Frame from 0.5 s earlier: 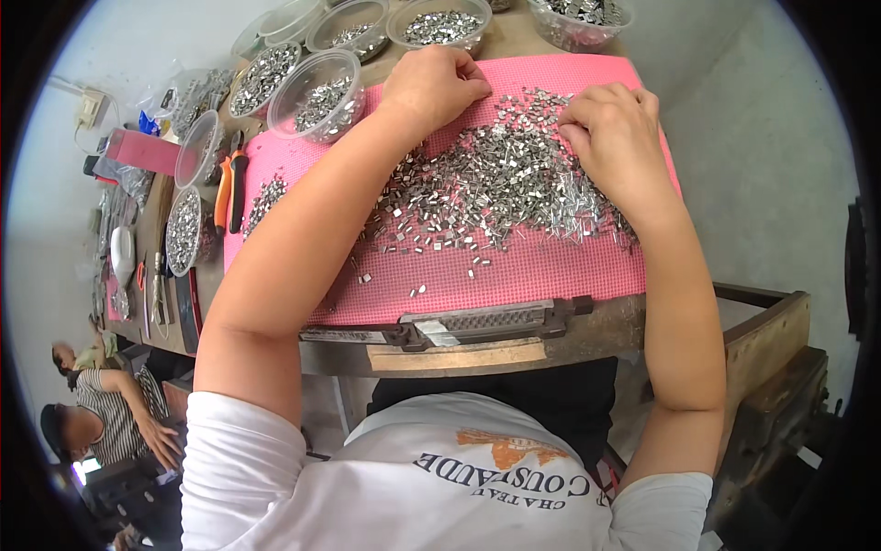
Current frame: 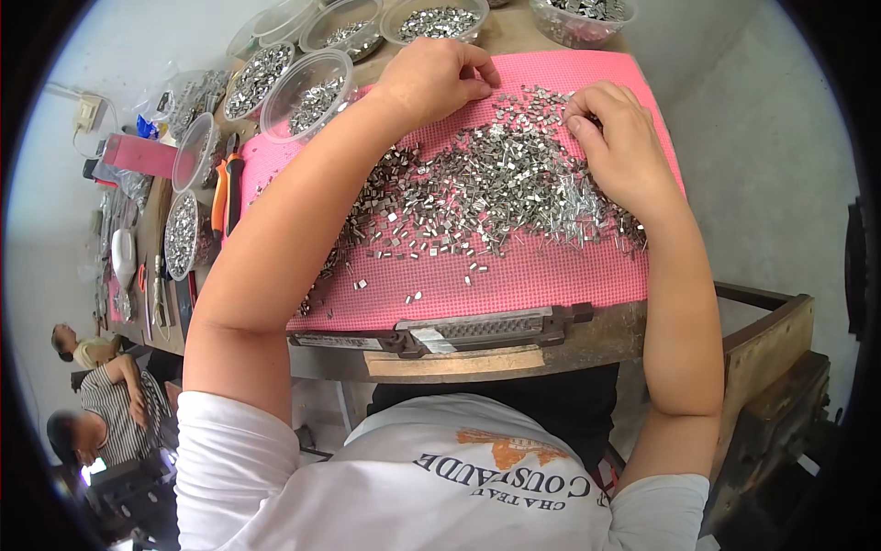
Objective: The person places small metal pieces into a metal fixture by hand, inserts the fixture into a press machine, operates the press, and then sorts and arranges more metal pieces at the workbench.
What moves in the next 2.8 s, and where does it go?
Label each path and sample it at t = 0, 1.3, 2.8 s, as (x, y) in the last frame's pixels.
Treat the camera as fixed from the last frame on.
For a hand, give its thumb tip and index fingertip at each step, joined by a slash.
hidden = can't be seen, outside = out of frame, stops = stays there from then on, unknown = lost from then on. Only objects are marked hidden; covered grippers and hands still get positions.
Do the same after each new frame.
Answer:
small silver metal piece: (494, 90) (422, 312) hidden
left hand: (487, 90)/(490, 78) (410, 314)/(409, 304) (489, 329)/(490, 322)
right hand: (575, 117)/(577, 117) (617, 262)/(617, 261) (518, 329)/(518, 324)

